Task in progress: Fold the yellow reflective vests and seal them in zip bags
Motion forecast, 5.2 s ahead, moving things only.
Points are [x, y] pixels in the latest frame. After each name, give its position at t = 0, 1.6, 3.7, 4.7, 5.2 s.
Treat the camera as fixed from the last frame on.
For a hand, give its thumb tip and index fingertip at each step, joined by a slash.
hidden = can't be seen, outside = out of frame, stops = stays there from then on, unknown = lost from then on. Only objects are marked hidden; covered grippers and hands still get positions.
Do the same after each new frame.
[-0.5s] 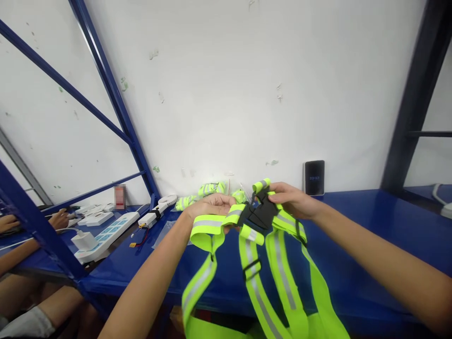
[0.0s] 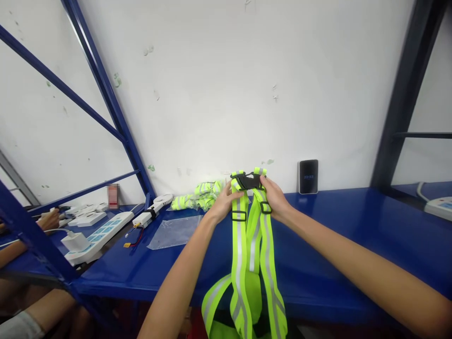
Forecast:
yellow reflective strap vest: [250, 250] [252, 262] [262, 255] [252, 250] [254, 233]
right hand: [260, 175]/[255, 178] [250, 211]/[244, 201] [255, 200]/[260, 203] [260, 211]/[252, 202] [253, 208]/[253, 191]

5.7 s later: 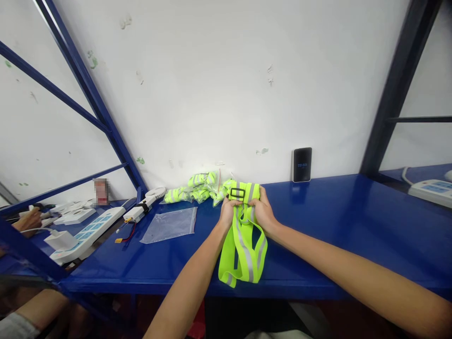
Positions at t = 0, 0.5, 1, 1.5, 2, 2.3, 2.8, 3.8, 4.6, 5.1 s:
yellow reflective strap vest: [243, 226] [251, 217] [245, 217] [243, 209] [245, 205] [243, 202] [247, 202] [238, 214] [232, 215] [239, 218]
clear zip bag: [169, 225] [169, 225] [169, 225] [169, 225] [169, 225] [169, 225] [169, 225] [169, 225] [187, 218] [208, 213]
left hand: [241, 201]/[237, 193] [243, 193]/[249, 188] [238, 189]/[244, 189] [240, 200]/[234, 189] [241, 198]/[241, 192] [243, 199]/[242, 192] [249, 210]/[248, 196] [236, 198]/[234, 189] [211, 207]/[218, 202] [237, 202]/[244, 205]
right hand: [252, 203]/[252, 186] [261, 194]/[258, 187] [255, 191]/[252, 191] [247, 193]/[242, 188] [248, 200]/[242, 187] [257, 204]/[240, 199] [256, 207]/[245, 198] [243, 223]/[229, 209] [239, 226]/[224, 213] [243, 225]/[230, 216]

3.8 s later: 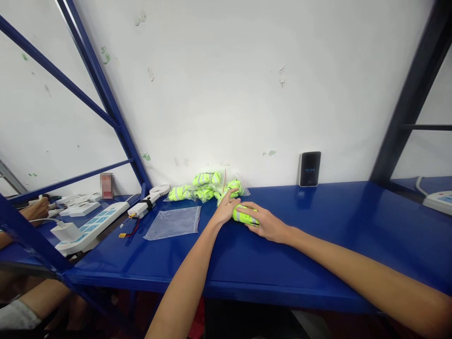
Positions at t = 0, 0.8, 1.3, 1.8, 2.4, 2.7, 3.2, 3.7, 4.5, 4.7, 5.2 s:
yellow reflective strap vest: [245, 215] [240, 216] [246, 219] [246, 220] [225, 215] [229, 222] [227, 224] [227, 228] stops
clear zip bag: [174, 222] [193, 216] [215, 213] [220, 214] [227, 221] [234, 226] stops
left hand: [242, 198]/[240, 189] [218, 206]/[224, 202] [245, 203]/[252, 206] [246, 197]/[251, 214] [261, 215]/[253, 223] [246, 188]/[254, 191] [246, 205]/[245, 214] [248, 202]/[246, 208] [245, 201]/[242, 209] [246, 203]/[244, 210] [247, 205]/[248, 210]
right hand: [250, 224]/[235, 209] [246, 227]/[232, 214] [250, 226]/[237, 217] [244, 232]/[240, 215] [249, 215]/[246, 216] [250, 216]/[246, 202] [250, 213]/[260, 221] [246, 214]/[247, 216] [246, 209]/[246, 216] stops

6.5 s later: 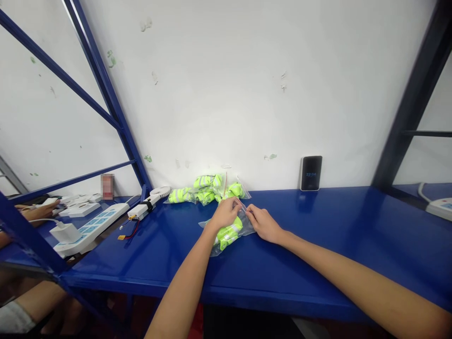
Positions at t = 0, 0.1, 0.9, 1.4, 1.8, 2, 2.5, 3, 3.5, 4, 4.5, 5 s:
left hand: [241, 205]/[243, 208] [240, 205]/[243, 208] [236, 204]/[237, 206] [238, 204]/[240, 207] [239, 204]/[242, 207] [239, 203]/[241, 207] [243, 205]/[245, 209] [243, 201]/[242, 211] [244, 199]/[244, 211] [251, 214]/[253, 212] [248, 214]/[253, 215] [247, 216]/[250, 216]

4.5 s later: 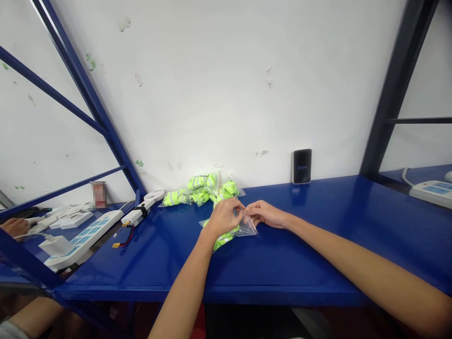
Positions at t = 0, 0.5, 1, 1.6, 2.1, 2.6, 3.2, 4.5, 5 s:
yellow reflective strap vest: [223, 232] [223, 232] [223, 231] [222, 225] [229, 213] [259, 192] [269, 185] stops
clear zip bag: [230, 227] [229, 227] [224, 228] [222, 226] [222, 214] [176, 220] [154, 228] stops
yellow reflective strap vest: [202, 181] [202, 181] [202, 181] [202, 181] [202, 181] [202, 181] [201, 182] [220, 213] [218, 216]
clear zip bag: [205, 180] [205, 180] [205, 180] [205, 180] [205, 180] [205, 180] [204, 182] [226, 214] [224, 217]
left hand: [241, 212]/[246, 212] [240, 214]/[243, 213] [230, 209]/[233, 213] [210, 222]/[199, 238] [217, 217]/[209, 218] [168, 213]/[154, 207] [201, 192]/[197, 181] [238, 213]/[238, 220] [236, 215]/[239, 223]
right hand: [245, 212]/[245, 219] [244, 215]/[246, 218] [245, 210]/[248, 212] [236, 215]/[246, 227] [238, 220]/[237, 204] [268, 186]/[268, 184] [228, 185]/[226, 183] [240, 208]/[242, 213] [238, 212]/[240, 218]

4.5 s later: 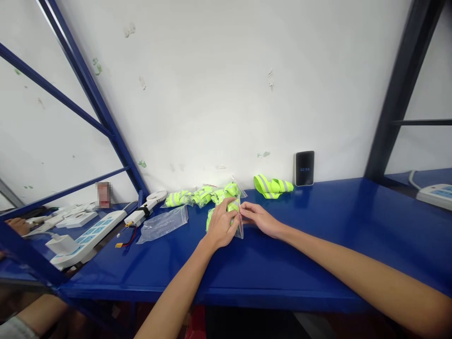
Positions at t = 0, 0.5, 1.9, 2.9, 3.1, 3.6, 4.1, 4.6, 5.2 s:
yellow reflective strap vest: [221, 216] [218, 218] [233, 224] [279, 203] stops
clear zip bag: [227, 217] [224, 220] [238, 225] [160, 224] [160, 212] [161, 225] [164, 225] [165, 219] [158, 223]
zip bag with rolled yellow vest: [229, 191] [229, 191] [229, 191] [229, 191] [229, 191] [221, 197] [216, 203] [212, 208] [217, 216]
left hand: [238, 216]/[239, 222] [237, 218]/[240, 225] [227, 212]/[227, 206] [151, 209]/[151, 214] [147, 201]/[150, 207] [162, 219]/[162, 214] [180, 223]/[173, 217] [173, 207]/[174, 204] [237, 219]/[235, 220]
right hand: [240, 211]/[243, 216] [239, 215]/[241, 220] [247, 220]/[248, 218] [299, 177]/[300, 174] [264, 194]/[260, 192] [229, 186]/[232, 180] [229, 198]/[232, 200] [227, 206]/[231, 210] [235, 213]/[242, 222]

